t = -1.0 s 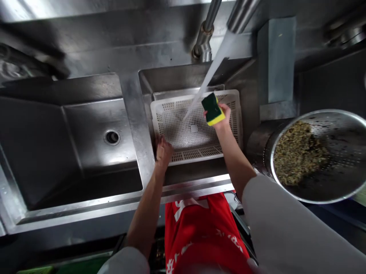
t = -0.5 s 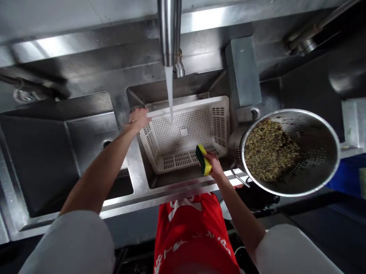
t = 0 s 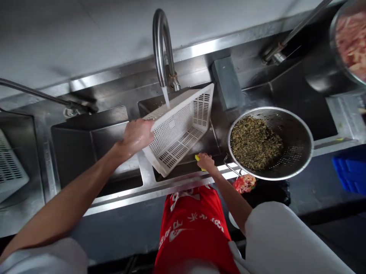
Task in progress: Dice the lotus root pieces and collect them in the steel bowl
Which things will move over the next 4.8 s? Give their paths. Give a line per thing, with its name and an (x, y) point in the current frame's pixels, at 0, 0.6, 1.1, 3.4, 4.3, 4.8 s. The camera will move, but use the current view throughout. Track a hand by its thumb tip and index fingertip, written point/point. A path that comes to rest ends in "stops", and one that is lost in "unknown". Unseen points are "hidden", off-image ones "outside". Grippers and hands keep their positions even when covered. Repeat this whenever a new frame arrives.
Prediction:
white plastic basket: (177, 128) (149, 167) (136, 186) outside outside outside
yellow and green sponge: (200, 161) (200, 154) (200, 149) hidden hidden hidden
left hand: (150, 132)/(151, 130) (96, 154)/(107, 150) (54, 209)/(68, 196) unknown
right hand: (201, 162)/(200, 158) (193, 135)/(192, 133) (186, 89)/(184, 90) outside outside outside

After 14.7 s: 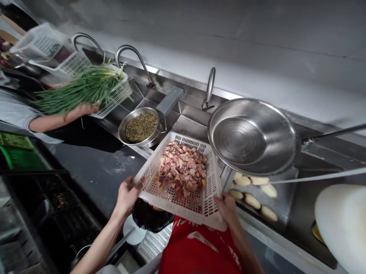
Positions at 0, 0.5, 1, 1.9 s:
white plastic basket: (181, 179) (179, 203) (177, 203) (168, 251)
chopped raw meat: (182, 168) (183, 192) (180, 193) (175, 226)
left hand: (147, 182)/(143, 183) (132, 234)/(129, 227) (131, 240)/(132, 229) (128, 243)/(125, 237)
right hand: (216, 197)/(215, 196) (215, 232)/(213, 225) (210, 210)/(209, 208) (216, 236)/(216, 241)

